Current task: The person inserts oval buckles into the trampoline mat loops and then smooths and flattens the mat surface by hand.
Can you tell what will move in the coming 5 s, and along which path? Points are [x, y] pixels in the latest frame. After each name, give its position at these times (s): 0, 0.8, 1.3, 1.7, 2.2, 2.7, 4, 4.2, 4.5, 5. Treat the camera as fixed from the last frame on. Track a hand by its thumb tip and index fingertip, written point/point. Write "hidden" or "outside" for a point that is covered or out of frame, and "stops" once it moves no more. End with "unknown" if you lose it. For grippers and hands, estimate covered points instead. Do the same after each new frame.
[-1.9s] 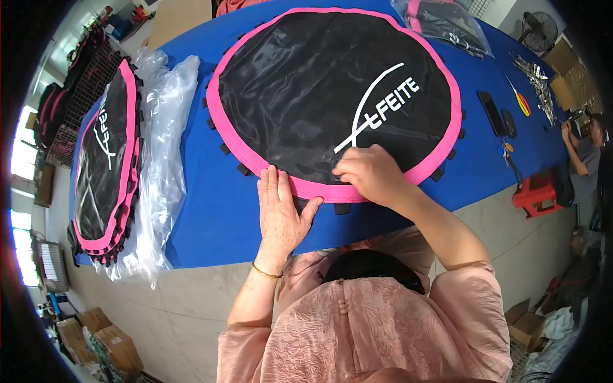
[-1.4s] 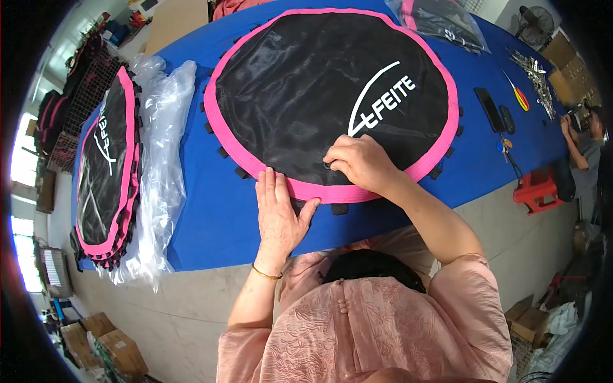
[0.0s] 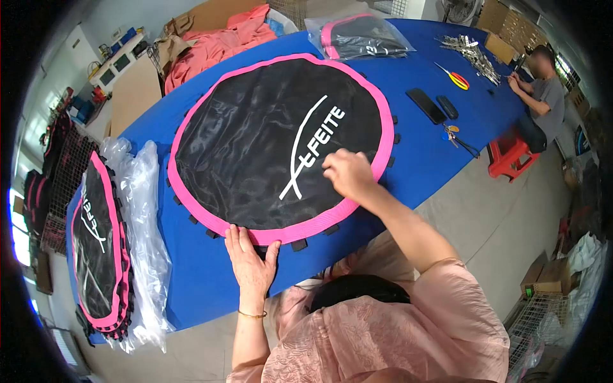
black oval buckle: hidden hidden [293, 201] [291, 203] [291, 203] [291, 203] [291, 203] [291, 203] [291, 203] [310, 186]
left hand: [278, 243]/[241, 228] [277, 241]/[240, 227] [274, 241]/[241, 227] [274, 241]/[242, 226] [274, 242]/[242, 227] [276, 242]/[241, 227] [273, 241]/[242, 226] [271, 241]/[242, 226] [302, 226]/[286, 205] [326, 205]/[308, 185]
right hand: [327, 171]/[328, 167] [303, 184]/[302, 181] [293, 206]/[291, 200] [352, 224]/[348, 219] [374, 231]/[371, 223] [352, 238]/[347, 221] [341, 264]/[334, 245] [352, 267]/[352, 259] [368, 173]/[362, 173] [345, 112]/[346, 105]

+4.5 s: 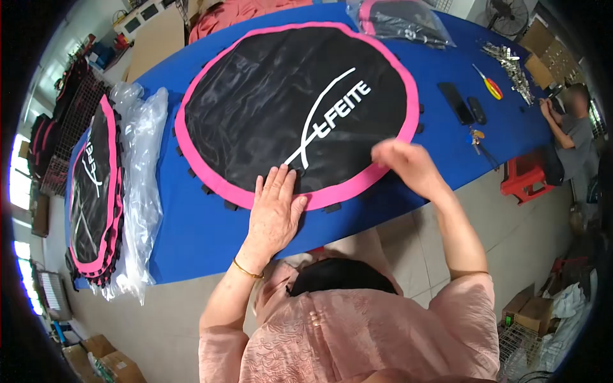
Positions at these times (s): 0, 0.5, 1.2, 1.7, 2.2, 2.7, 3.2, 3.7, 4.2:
black oval buckle: [296, 173] [319, 158] hidden hidden hidden hidden hidden [232, 147] [241, 152]
left hand: [303, 198]/[290, 173] [332, 182]/[317, 156] [387, 161]/[376, 139] [377, 136]/[367, 118] [392, 154]/[383, 134] [353, 153]/[342, 133] [366, 158]/[354, 136] [243, 160]/[231, 144] [256, 171]/[240, 150]
right hand: [384, 157]/[377, 156] [371, 89]/[373, 82] [380, 88]/[377, 83] [380, 87]/[377, 83] [380, 87]/[376, 84] [380, 87]/[377, 83] [380, 87]/[377, 83] [378, 89]/[377, 83] [381, 97]/[385, 83]

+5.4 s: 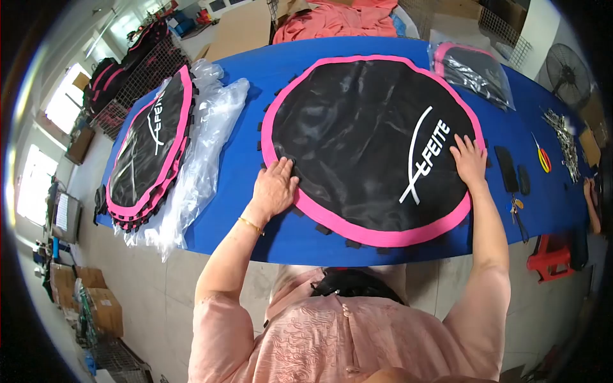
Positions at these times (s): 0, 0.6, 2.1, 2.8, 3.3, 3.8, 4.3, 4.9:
black trampoline mat with pink rim: [370, 142] [375, 145] [353, 146] stops
black oval buckle: [289, 162] [287, 165] [294, 190] [280, 191] [298, 200] [306, 205] [320, 201] [351, 203]
left hand: [295, 178]/[289, 161] [294, 185]/[287, 163] [298, 208]/[293, 188] [285, 208]/[277, 189] [306, 220]/[297, 198] [312, 224]/[303, 203] [327, 223]/[321, 201] [355, 225]/[350, 201]
right hand: [451, 149]/[457, 135] [423, 153]/[442, 141] [396, 134]/[407, 122] stops

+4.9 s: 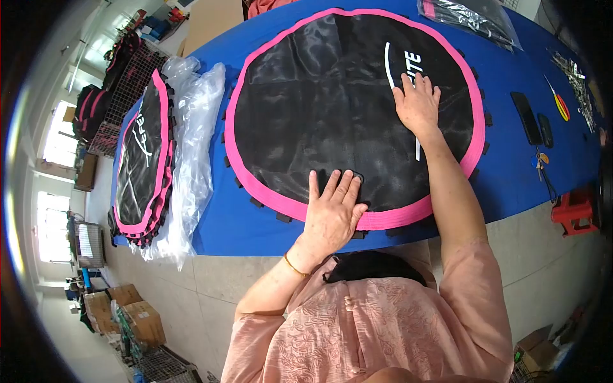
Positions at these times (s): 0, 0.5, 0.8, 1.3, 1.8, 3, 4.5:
black oval buckle: [356, 178] [316, 164] [367, 186] [394, 186] [316, 130] [317, 168] hidden
left hand: [364, 204]/[355, 176] [330, 187]/[317, 163] [377, 217]/[367, 187] [400, 217]/[394, 187] [322, 147]/[313, 128] [280, 163]/[279, 145] [254, 150]/[246, 136]
right hand: [398, 89]/[407, 74] [397, 89]/[407, 74] [397, 89]/[407, 74] [397, 89]/[407, 74] [396, 89]/[406, 74] [394, 90]/[401, 75] [352, 61]/[350, 44]

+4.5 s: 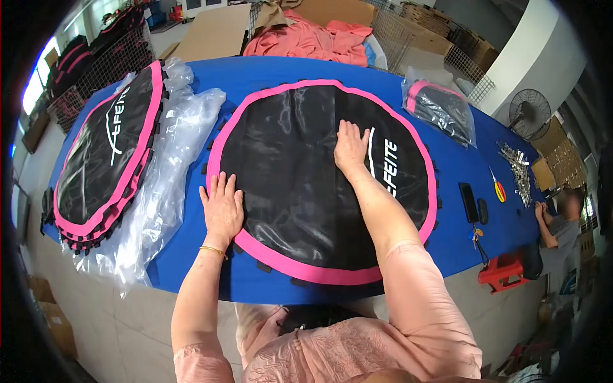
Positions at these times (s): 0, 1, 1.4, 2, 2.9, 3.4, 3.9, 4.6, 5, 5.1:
right hand: [341, 136]/[345, 121] [340, 123]/[344, 118] [295, 132]/[298, 120] [268, 188]/[260, 169] [264, 183]/[255, 164] [246, 190]/[236, 171] [258, 200]/[245, 181] [262, 198]/[248, 181] [269, 206]/[254, 188] [274, 209]/[258, 193]

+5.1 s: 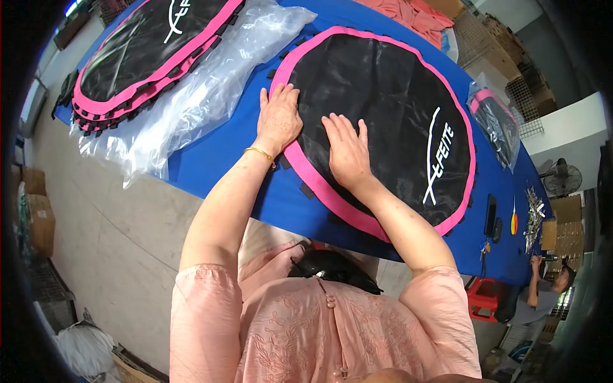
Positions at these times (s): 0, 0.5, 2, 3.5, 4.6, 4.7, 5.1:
left hand: [293, 107]/[295, 90] [288, 109]/[294, 89] [285, 108]/[294, 89] [282, 102]/[291, 89] [374, 281]/[357, 285] [377, 287]/[361, 291] [376, 289]/[357, 293]
right hand: [335, 138]/[326, 116] [331, 133]/[322, 111] [416, 187]/[415, 162] [419, 192]/[418, 170] [431, 187]/[435, 170] stops

